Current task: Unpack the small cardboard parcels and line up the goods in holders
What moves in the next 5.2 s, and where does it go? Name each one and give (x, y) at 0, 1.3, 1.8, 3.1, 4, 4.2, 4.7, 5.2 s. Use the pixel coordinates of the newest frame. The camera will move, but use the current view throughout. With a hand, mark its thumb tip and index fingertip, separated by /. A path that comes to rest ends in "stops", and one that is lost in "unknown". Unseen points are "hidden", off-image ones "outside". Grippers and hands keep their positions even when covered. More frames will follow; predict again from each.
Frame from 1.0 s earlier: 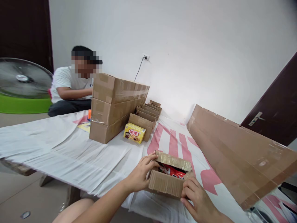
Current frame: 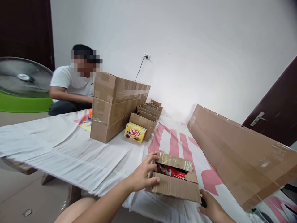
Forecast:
green and black cutter: (204, 202) (185, 156) (185, 155) (186, 157) (187, 161) (187, 163) (199, 160) (215, 209)
left hand: (161, 181)/(157, 177) (162, 182)/(159, 175) (162, 180)/(161, 174) (162, 179)/(161, 173) (162, 179)/(161, 173) (162, 179)/(161, 173) (161, 179)/(160, 173) (162, 179)/(163, 164)
right hand: (201, 207)/(197, 194) (173, 159)/(179, 158) (172, 159)/(178, 156) (174, 160)/(181, 157) (174, 164)/(181, 161) (174, 164)/(181, 162) (187, 157)/(194, 161) (207, 195)/(206, 196)

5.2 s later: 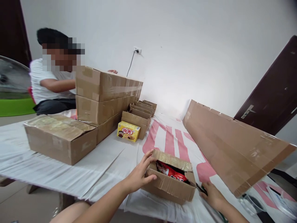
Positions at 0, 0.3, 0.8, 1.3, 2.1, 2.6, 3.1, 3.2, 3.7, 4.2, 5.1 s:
small cardboard box with opened flaps: (170, 178) (171, 178) (168, 179) (149, 162) (127, 140) (132, 130) stops
red snack packet: (172, 173) (172, 173) (169, 170) (193, 150) (176, 172) (172, 172) (163, 148) (164, 149) (144, 159) (111, 151) (124, 137)
left hand: (157, 177)/(157, 162) (156, 178)/(154, 153) (153, 192)/(150, 151) unknown
right hand: (201, 187)/(200, 188) (190, 172)/(187, 172) (181, 175)/(182, 178) (209, 157)/(208, 157) (181, 184)/(185, 177) (179, 182)/(180, 175) (172, 153)/(171, 148) (171, 154)/(171, 150) (151, 167)/(151, 159) (137, 178)/(133, 174) (138, 178)/(134, 174)

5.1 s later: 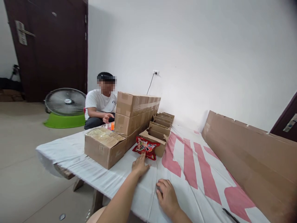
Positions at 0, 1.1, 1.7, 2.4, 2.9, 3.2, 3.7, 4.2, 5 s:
green and black cutter: (232, 217) (232, 217) (232, 217) (246, 222) (197, 169) (205, 172) (217, 185) (224, 190) (218, 196)
taped cardboard parcel with purple contents: (105, 146) (122, 155) (166, 179) (185, 197) (185, 196) (185, 196) (189, 205) (191, 206) (191, 207)
left hand: (147, 165)/(145, 153) (125, 166)/(118, 154) (149, 164)/(147, 154) (164, 179)/(170, 179) (165, 180)/(171, 177) (166, 181)/(173, 175) (171, 181)/(176, 172) (175, 186)/(177, 172) (175, 186)/(178, 173)
right hand: (159, 191)/(155, 186) (162, 185)/(160, 181) (215, 205)/(213, 199) (240, 220)/(237, 211) (184, 170)/(177, 163) (190, 174)/(183, 174) (202, 183)/(194, 181) (207, 188)/(199, 185) (203, 193)/(195, 187)

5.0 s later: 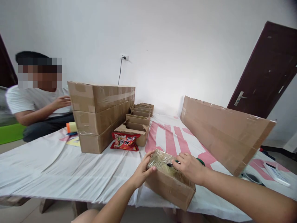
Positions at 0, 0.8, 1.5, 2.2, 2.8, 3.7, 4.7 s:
green and black cutter: (186, 163) (201, 168) (196, 161) (188, 156) (203, 160) (210, 191) (210, 191)
left hand: (156, 167)/(158, 155) (156, 167)/(158, 155) (156, 168)/(158, 161) (157, 170)/(160, 163) (158, 168)/(161, 159) (155, 165)/(157, 165) (155, 165)/(157, 165)
right hand: (180, 165)/(174, 162) (194, 172)/(187, 172) (193, 162)/(185, 157) (179, 159)/(178, 162) (192, 164)/(189, 168) (198, 168)/(196, 167) (176, 158)/(174, 162)

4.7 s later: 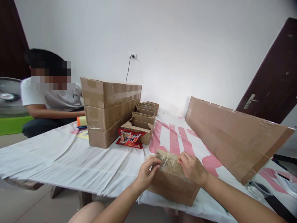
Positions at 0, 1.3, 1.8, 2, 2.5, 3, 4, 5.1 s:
left hand: (160, 164)/(161, 165) (160, 165)/(158, 150) (166, 171)/(166, 162) (168, 171)/(167, 170) (163, 165)/(163, 161) (160, 160)/(160, 160) (164, 180)/(165, 167) (164, 181)/(165, 166)
right hand: (181, 159)/(179, 163) (187, 156)/(183, 158) (180, 168)/(172, 168) (176, 173)/(167, 166) (196, 163)/(187, 157) (198, 162)/(193, 157) (182, 158)/(177, 158) (177, 156)/(174, 157)

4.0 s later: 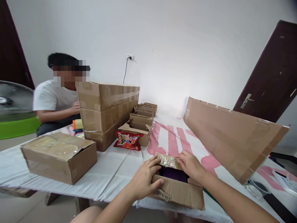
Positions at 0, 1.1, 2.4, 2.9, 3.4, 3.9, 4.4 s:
left hand: (162, 182)/(164, 169) (163, 183)/(164, 168) (163, 183)/(163, 167) (164, 183)/(164, 166) (164, 183)/(164, 166) (164, 174)/(165, 170) (177, 160)/(177, 162)
right hand: (180, 159)/(175, 159) (176, 157)/(172, 159) (174, 157)/(171, 160) (175, 161)/(174, 162) (177, 160)/(173, 160) (188, 169)/(185, 162) (187, 172)/(185, 167)

